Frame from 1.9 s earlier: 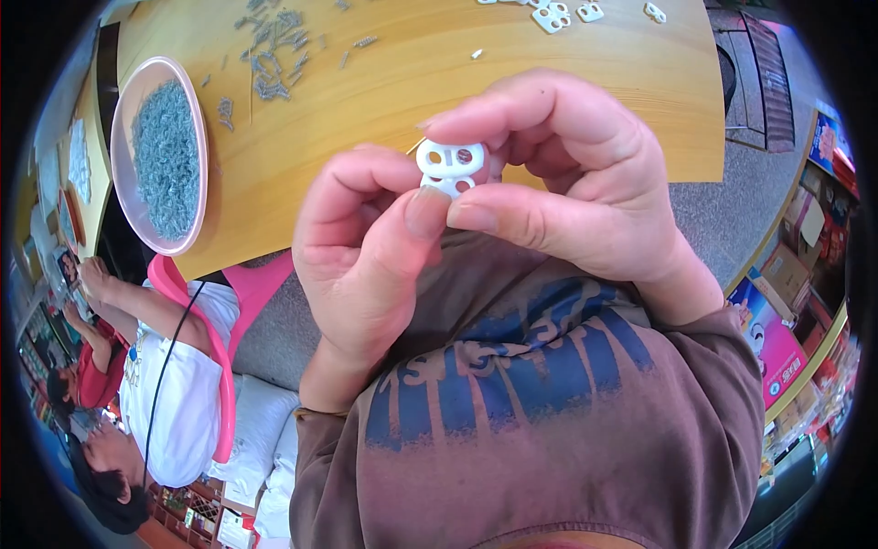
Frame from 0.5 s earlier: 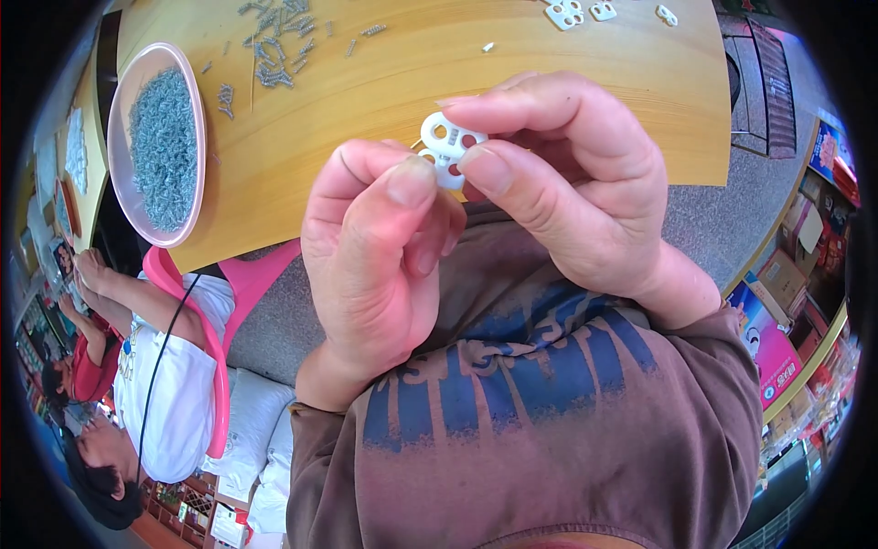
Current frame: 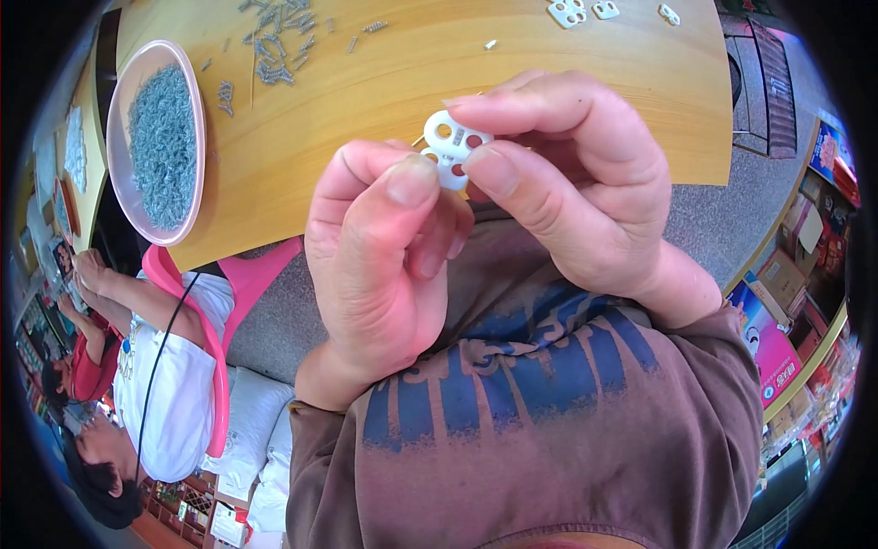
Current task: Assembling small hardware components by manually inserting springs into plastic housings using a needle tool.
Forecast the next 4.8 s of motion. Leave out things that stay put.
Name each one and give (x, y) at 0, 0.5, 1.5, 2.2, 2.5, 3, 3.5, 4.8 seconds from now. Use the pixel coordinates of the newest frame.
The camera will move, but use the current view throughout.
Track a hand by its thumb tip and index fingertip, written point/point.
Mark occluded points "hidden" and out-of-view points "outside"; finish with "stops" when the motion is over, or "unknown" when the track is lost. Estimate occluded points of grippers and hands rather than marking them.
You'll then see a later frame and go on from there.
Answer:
white two-part cord lock: (453, 145) (451, 144) (460, 153) (467, 171) (464, 173) (459, 185) (461, 183) (471, 194)
wooden toothpick: (417, 140) (416, 142) (444, 117) (467, 104) (460, 104) (453, 116) hidden hidden
left hand: (400, 169)/(408, 187) (405, 170)/(410, 185) (416, 190)/(417, 185) (469, 223)/(427, 126) (459, 228)/(421, 134) (446, 240)/(412, 150) (454, 242)/(417, 148) (465, 234)/(429, 166)
right hand: (488, 169)/(459, 118) (489, 163)/(458, 110) (478, 203)/(459, 118) (505, 221)/(464, 129) (489, 220)/(459, 133) (482, 233)/(449, 149) (492, 238)/(452, 147) (499, 228)/(466, 162)

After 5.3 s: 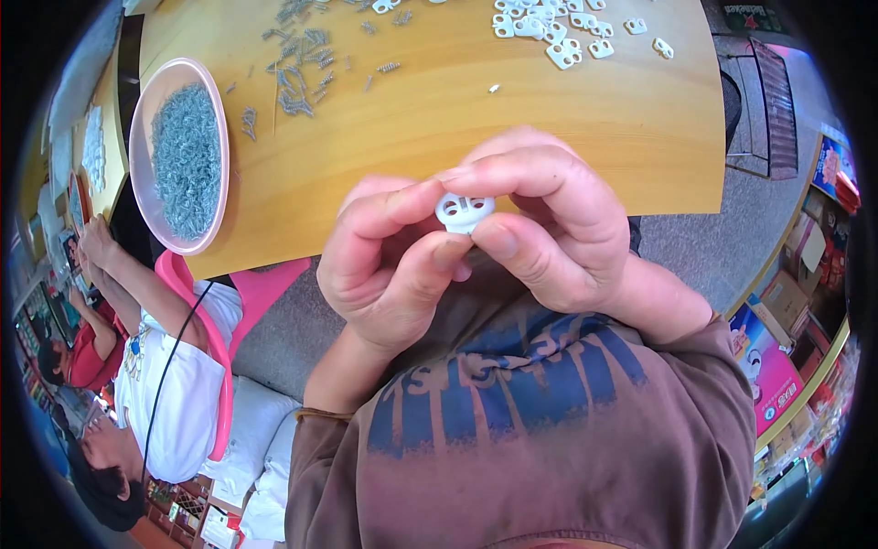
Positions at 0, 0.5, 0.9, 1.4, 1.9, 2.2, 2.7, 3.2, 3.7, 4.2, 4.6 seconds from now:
white two-part cord lock: (464, 213) (460, 205) (465, 196) (467, 225) (464, 221) (461, 213) (454, 181) (378, 132) hidden hidden hidden
wooden toothpick: hidden hidden hidden hidden hidden hidden hidden (467, 195) (451, 208) hidden hidden
left hand: (454, 250)/(428, 193) (449, 243)/(425, 177) (442, 231)/(432, 170) (457, 255)/(440, 200) (459, 270)/(430, 193) (469, 263)/(428, 178) (465, 198)/(448, 145) (366, 149)/(364, 119) unknown
right hand: (482, 229)/(464, 185) (481, 246)/(450, 173) (482, 232)/(456, 161) (485, 252)/(465, 201) (493, 291)/(461, 193) (505, 288)/(453, 186) (507, 236)/(463, 169) (490, 184)/(458, 145) (467, 201)/(453, 182) (456, 282)/(482, 264) (451, 258)/(478, 245)

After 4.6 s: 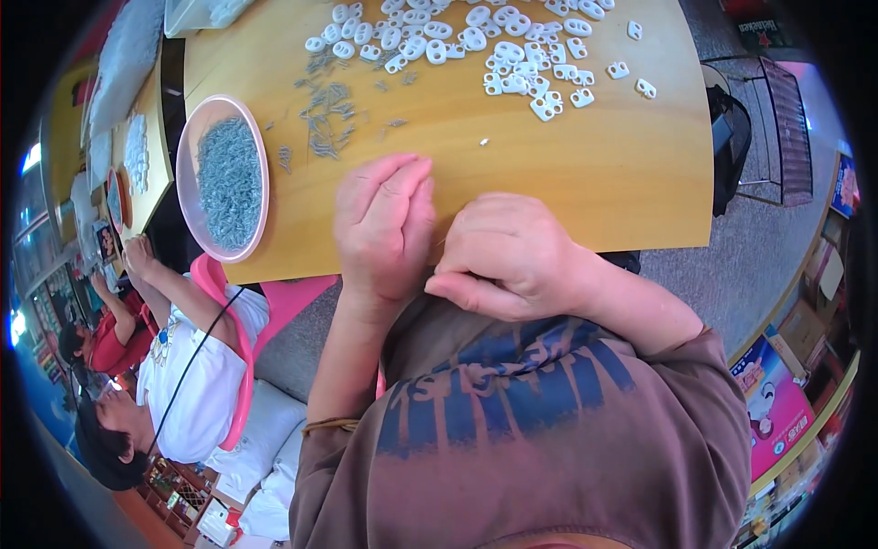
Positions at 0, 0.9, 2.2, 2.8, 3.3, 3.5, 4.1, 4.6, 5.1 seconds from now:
white two-hole plastic insert: (645, 89) (645, 89) (645, 89) (527, 119) (407, 168) (363, 191) hidden hidden (380, 193)
white two-hole plastic insert: (397, 63) (400, 85) stops
left hand: (422, 184)/(422, 164) (409, 150)/(388, 100) (650, 89)/(666, 79) (653, 85)/(648, 78) (505, 116)/(518, 100) (374, 193)/(359, 168) (393, 215)/(377, 185) (393, 213)/(377, 186) (381, 207)/(365, 171)
right hand: (441, 281)/(462, 272) (450, 237)/(450, 223) (462, 304)/(474, 296) (459, 287)/(458, 281) (464, 270)/(458, 257) (466, 189)/(445, 161) (454, 87)/(433, 77) (448, 83)/(429, 77) (442, 163)/(439, 137)

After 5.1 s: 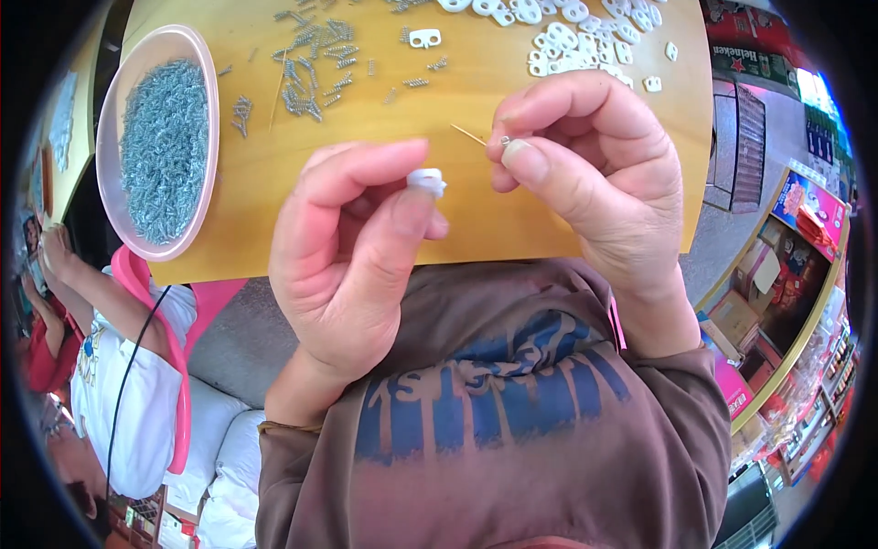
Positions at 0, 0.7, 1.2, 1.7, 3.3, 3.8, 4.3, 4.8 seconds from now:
white two-hole plastic insert: (427, 181) (513, 229) (526, 234) (512, 217) (505, 224) (515, 232) (517, 230) (525, 236)
small metal spring: (506, 141) (543, 230) (554, 236) (537, 208) (543, 238) (547, 246) stops
left hand: (417, 200)/(401, 144) (496, 246)/(491, 185) (502, 240)/(507, 186) (498, 223)/(507, 180) (498, 247)/(485, 185) (509, 254)/(497, 196) (510, 253)/(498, 202) (511, 262)/(507, 213)
right hand: (517, 154)/(519, 120) (574, 233)/(564, 186) (587, 235)/(563, 192) (572, 203)/(545, 173) (571, 235)/(561, 203) (569, 244)/(562, 207) (560, 244)/(554, 214) (558, 255)/(564, 226)

